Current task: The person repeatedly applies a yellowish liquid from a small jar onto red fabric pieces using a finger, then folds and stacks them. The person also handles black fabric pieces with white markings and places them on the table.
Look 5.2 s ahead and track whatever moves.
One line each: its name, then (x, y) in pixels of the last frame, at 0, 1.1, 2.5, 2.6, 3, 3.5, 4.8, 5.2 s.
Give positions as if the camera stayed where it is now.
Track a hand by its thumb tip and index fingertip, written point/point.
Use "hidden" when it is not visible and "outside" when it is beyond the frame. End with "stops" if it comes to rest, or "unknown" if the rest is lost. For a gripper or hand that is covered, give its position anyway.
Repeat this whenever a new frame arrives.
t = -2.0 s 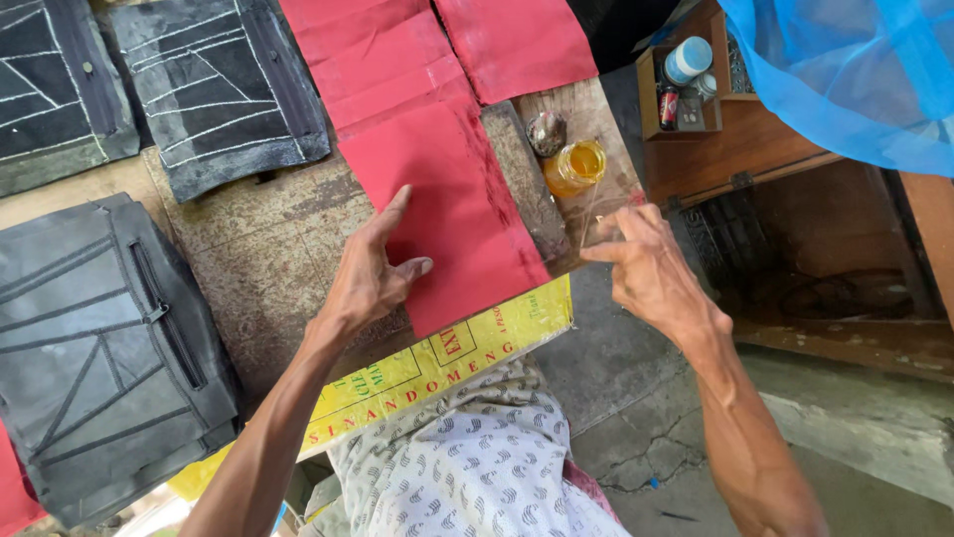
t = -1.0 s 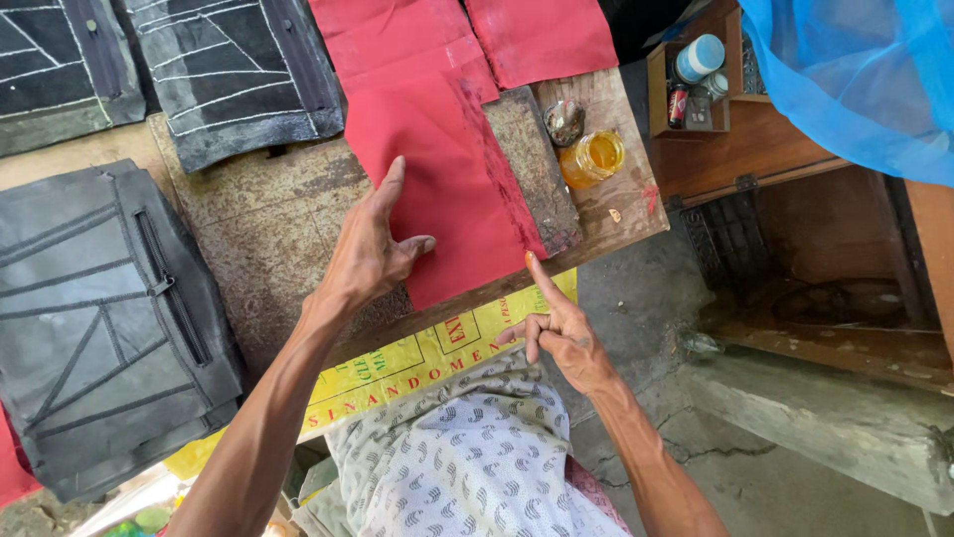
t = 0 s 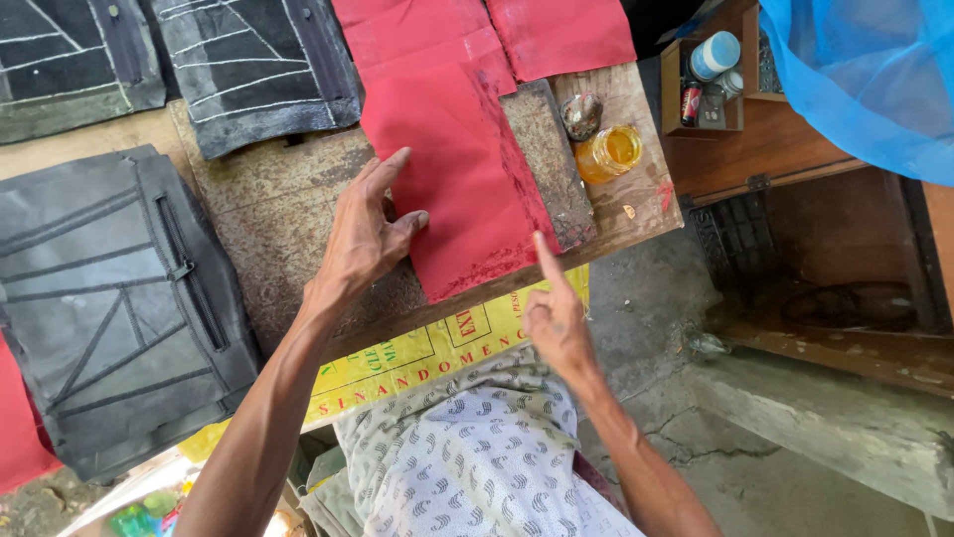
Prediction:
red fabric piece with glued edges: (459, 182) (466, 182) (388, 216) (396, 226) (458, 220) (473, 211) stops
left hand: (420, 222)/(402, 150) (395, 92)/(433, 52) (324, 272)/(287, 212) (331, 285)/(302, 228) (391, 271)/(357, 196) (403, 264)/(363, 177) (390, 268)/(370, 179) (386, 264)/(362, 179)
right hand: (512, 314)/(503, 239) (577, 303)/(558, 234) (503, 231)/(554, 183) (512, 231)/(564, 183) (580, 238)/(644, 197) (634, 227)/(682, 194) (558, 312)/(565, 233) (508, 329)/(512, 242)

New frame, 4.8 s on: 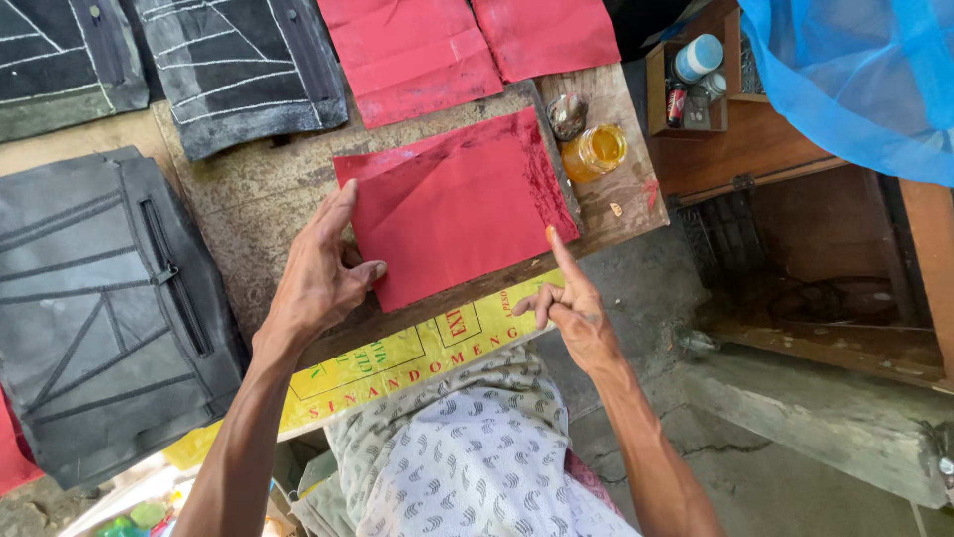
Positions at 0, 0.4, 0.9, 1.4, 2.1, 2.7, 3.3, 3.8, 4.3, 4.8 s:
red fabric piece with glued edges: (456, 209) (456, 209) (456, 209) (456, 209) (456, 209) (456, 209) (470, 210) (473, 212) (468, 214) (453, 172)
left hand: (379, 268)/(358, 180) (375, 264)/(350, 180) (365, 251)/(345, 180) (364, 253)/(342, 180) (362, 250)/(341, 180) (369, 215)/(320, 147) (425, 198)/(418, 142) (428, 166)/(450, 170) (431, 170)/(458, 164) (406, 170)/(436, 155)
right hand: (547, 311)/(553, 232) (497, 328)/(501, 242) (541, 314)/(545, 241) (548, 299)/(546, 234) (559, 304)/(546, 227) (446, 353)/(397, 292) (545, 301)/(518, 251) (575, 324)/(545, 253) (505, 336)/(467, 271) (631, 251)/(609, 190)

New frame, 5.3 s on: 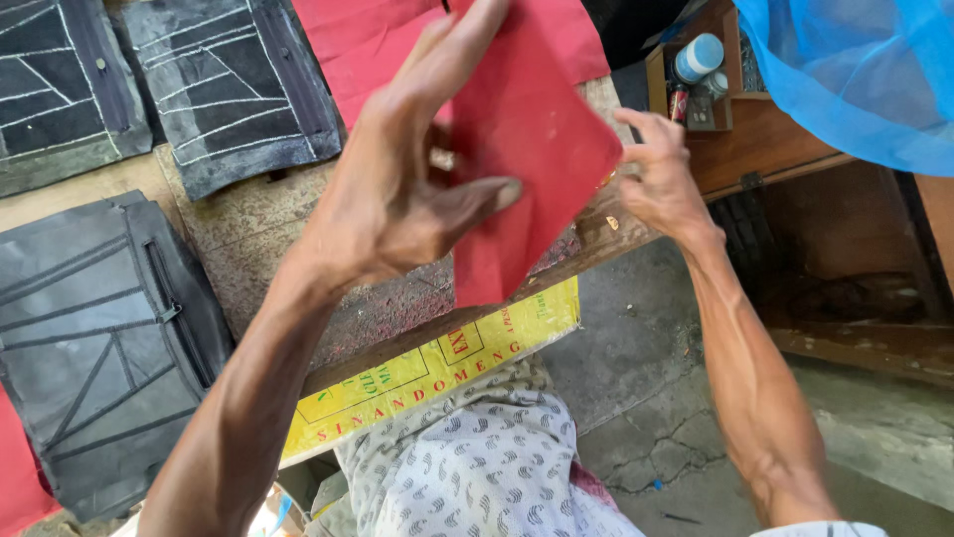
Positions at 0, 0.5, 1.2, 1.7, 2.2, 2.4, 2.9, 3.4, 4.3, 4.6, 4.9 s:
red fabric piece with glued edges: (525, 149) (456, 191) (452, 195) (452, 195) (452, 195) (452, 195) (452, 195) (452, 195) (452, 195) (452, 195) (449, 203)
left hand: (511, 187)/outside (429, 243)/(384, 156) (424, 245)/(389, 160) (421, 238)/(393, 160) (423, 231)/(392, 163) (415, 230)/(389, 166) (421, 229)/(392, 164) (423, 222)/(389, 157) (420, 223)/(389, 160) (420, 223)/(392, 161) (411, 194)/(357, 133)
right hand: (629, 181)/(603, 172) (684, 209)/(649, 190) (500, 347)/(479, 268) (484, 358)/(457, 287) (485, 344)/(458, 271) (507, 340)/(479, 267) (517, 336)/(472, 272) (517, 339)/(467, 285) (515, 362)/(497, 291) (502, 333)/(503, 243) (480, 363)/(420, 305)

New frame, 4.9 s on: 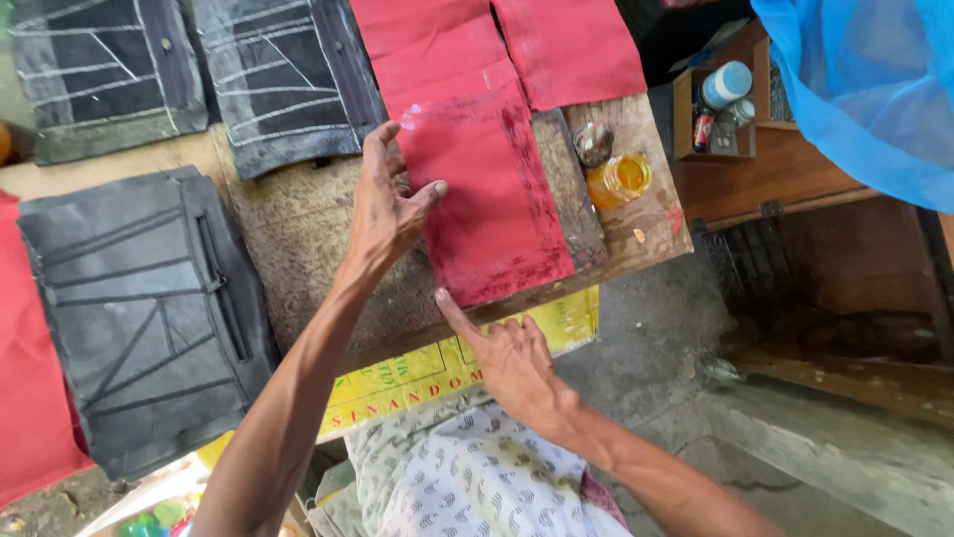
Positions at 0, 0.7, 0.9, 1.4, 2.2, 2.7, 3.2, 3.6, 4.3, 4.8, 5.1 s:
red fabric piece with glued edges: (483, 197) (502, 257) (393, 204) (304, 95) (299, 73) (264, 69) stops
stack of red fabric pieces: (30, 365) (30, 365) (30, 365) (30, 365) (30, 365) (30, 365) (30, 365) (30, 365) outside outside outside
left hand: (446, 186)/(399, 124) (444, 297)/(381, 180) (312, 207)/(242, 95) (233, 35)/outside (226, 16)/outside outside (0, 366)/outside (20, 374)/(14, 384) outside outside outside
right hand: (498, 357)/(446, 295) (561, 242)/(559, 119) (477, 199)/(502, 55) (361, 43)/outside (345, 19)/outside (306, 103)/outside (294, 94)/(218, 0) (300, 63)/outside (315, 65)/outside (331, 67)/outside (334, 73)/outside

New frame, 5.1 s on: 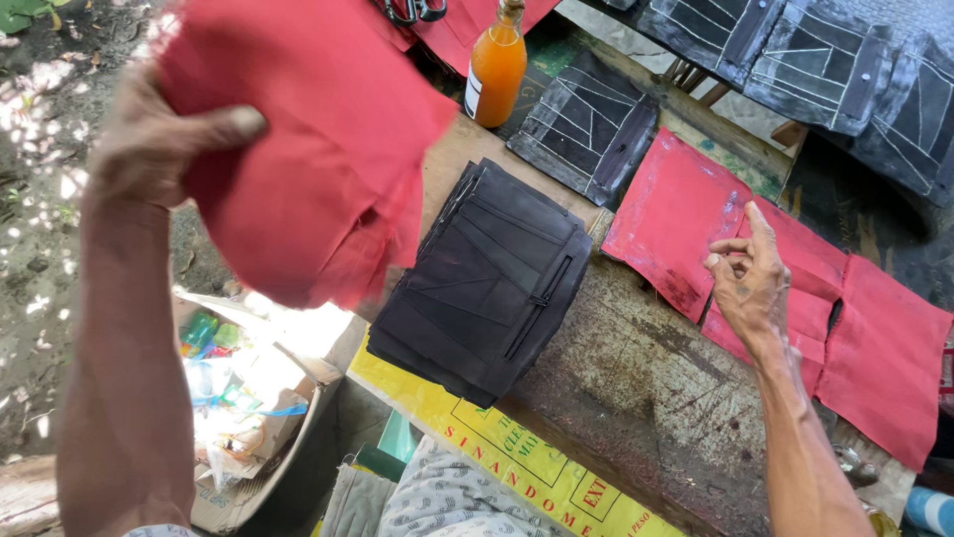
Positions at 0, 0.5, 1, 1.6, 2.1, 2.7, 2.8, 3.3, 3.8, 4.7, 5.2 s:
stack of red fabric pieces: (306, 149) (344, 198) (344, 198) (344, 198) (334, 194) (338, 195) (343, 189) (345, 195) (335, 205) (312, 198) (337, 198)
left hand: (258, 123)/(244, 58) (346, 221)/(337, 207) (355, 220)/(354, 217) (370, 221)/(365, 220) (324, 180)/(324, 187) (358, 191)/(350, 198) (401, 219)/(372, 212) (380, 205)/(372, 212) (245, 171)/(260, 171) (347, 216)/(331, 139) (301, 174)/(297, 126)
right hand: (710, 260)/(754, 202) (713, 263)/(754, 206) (716, 274)/(765, 215) (691, 316)/(748, 264) (640, 374)/(688, 324) (629, 373)/(676, 322) (622, 372)/(669, 319) (607, 330)/(652, 268) (446, 175)/(447, 101) (390, 157)/(433, 88) (505, 223)/(552, 159)

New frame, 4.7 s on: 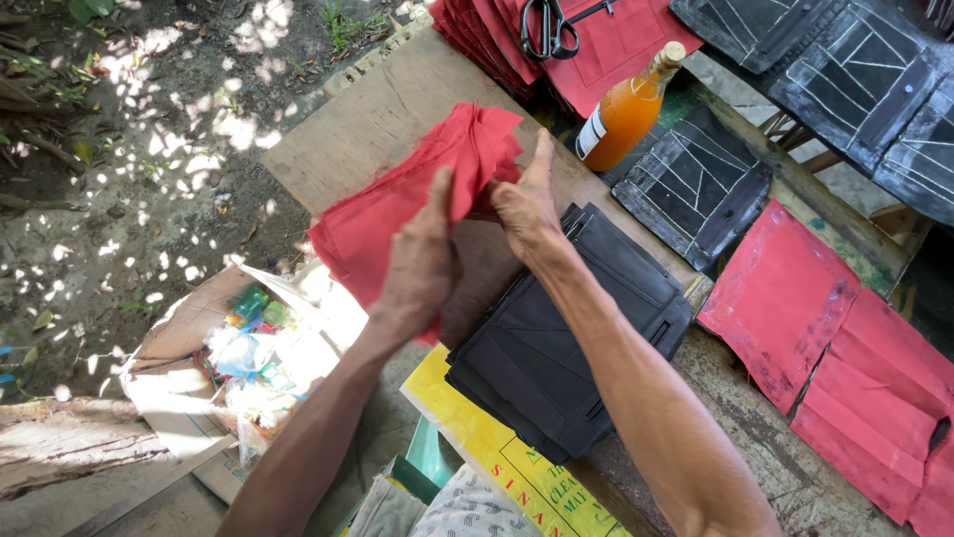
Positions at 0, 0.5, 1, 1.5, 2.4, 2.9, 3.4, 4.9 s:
stack of red fabric pieces: (410, 216) (438, 222) stops
plain red fabric piece: hidden hidden (450, 221) (449, 219) (473, 182) (649, 398) (640, 409) (749, 520)
left hand: (437, 238)/(440, 162) (404, 191)/(408, 141) (469, 272)/(457, 259) (459, 259)/(465, 260) (504, 228)/(511, 225) (662, 447)/(654, 423) (534, 471)/(539, 476) (687, 525)/(745, 451)
right hand: (489, 184)/(545, 122) (601, 284)/(666, 228) (595, 307)/(646, 253) (593, 307)/(644, 255) (634, 335)/(711, 281) (703, 507)/(756, 482) (649, 532)/(740, 499) outside

